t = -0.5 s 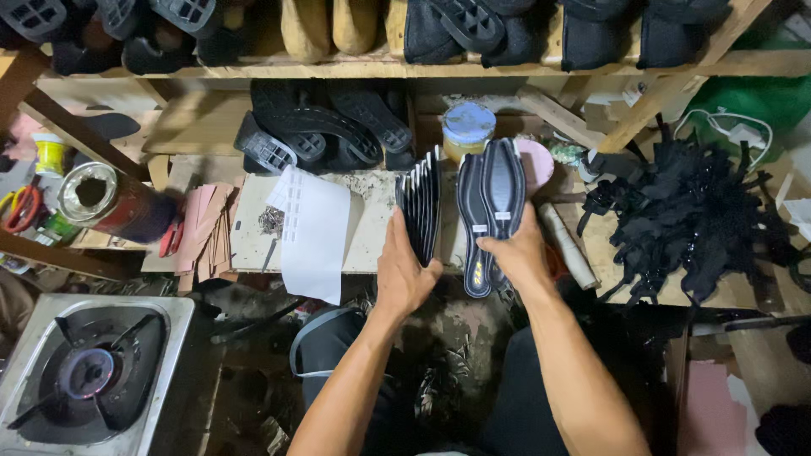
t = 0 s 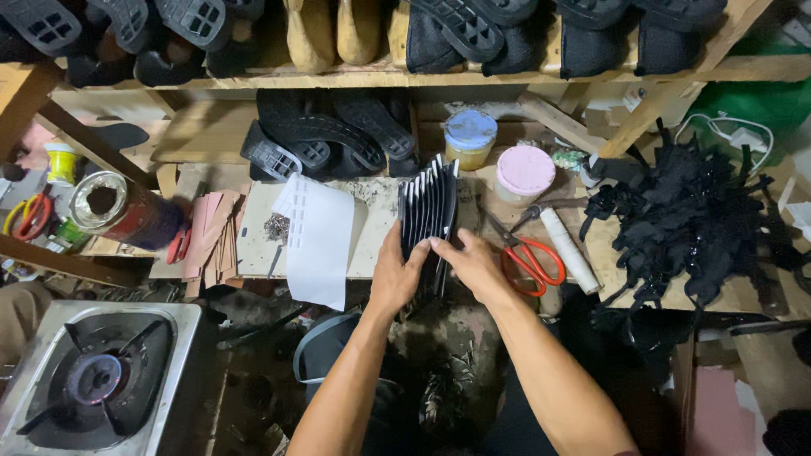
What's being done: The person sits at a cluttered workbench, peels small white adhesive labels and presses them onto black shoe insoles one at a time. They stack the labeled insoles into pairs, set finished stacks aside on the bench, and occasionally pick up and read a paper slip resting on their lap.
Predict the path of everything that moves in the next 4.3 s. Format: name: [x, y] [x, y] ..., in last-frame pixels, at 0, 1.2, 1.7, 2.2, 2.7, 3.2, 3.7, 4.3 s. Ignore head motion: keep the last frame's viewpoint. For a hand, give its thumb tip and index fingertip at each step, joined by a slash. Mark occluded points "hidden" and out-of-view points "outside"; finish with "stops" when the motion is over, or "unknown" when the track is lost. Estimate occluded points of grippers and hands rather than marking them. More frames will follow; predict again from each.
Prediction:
stack of black insoles: [428, 218] [428, 235] [434, 218] [437, 235] [423, 221] [479, 295] [503, 348] outside
left hand: [425, 243]/[396, 219] [423, 236]/[401, 218] [407, 259]/[399, 222] [437, 271]/[422, 236] [421, 257]/[390, 201] [487, 327]/[472, 282] [483, 355]/[479, 354] [499, 375]/[507, 365]
right hand: [434, 242]/[440, 241] [431, 247]/[449, 233] [448, 255]/[470, 249] [452, 268]/[459, 252] [454, 335]/[458, 311] [486, 343]/[503, 296] [504, 392]/[546, 349] outside

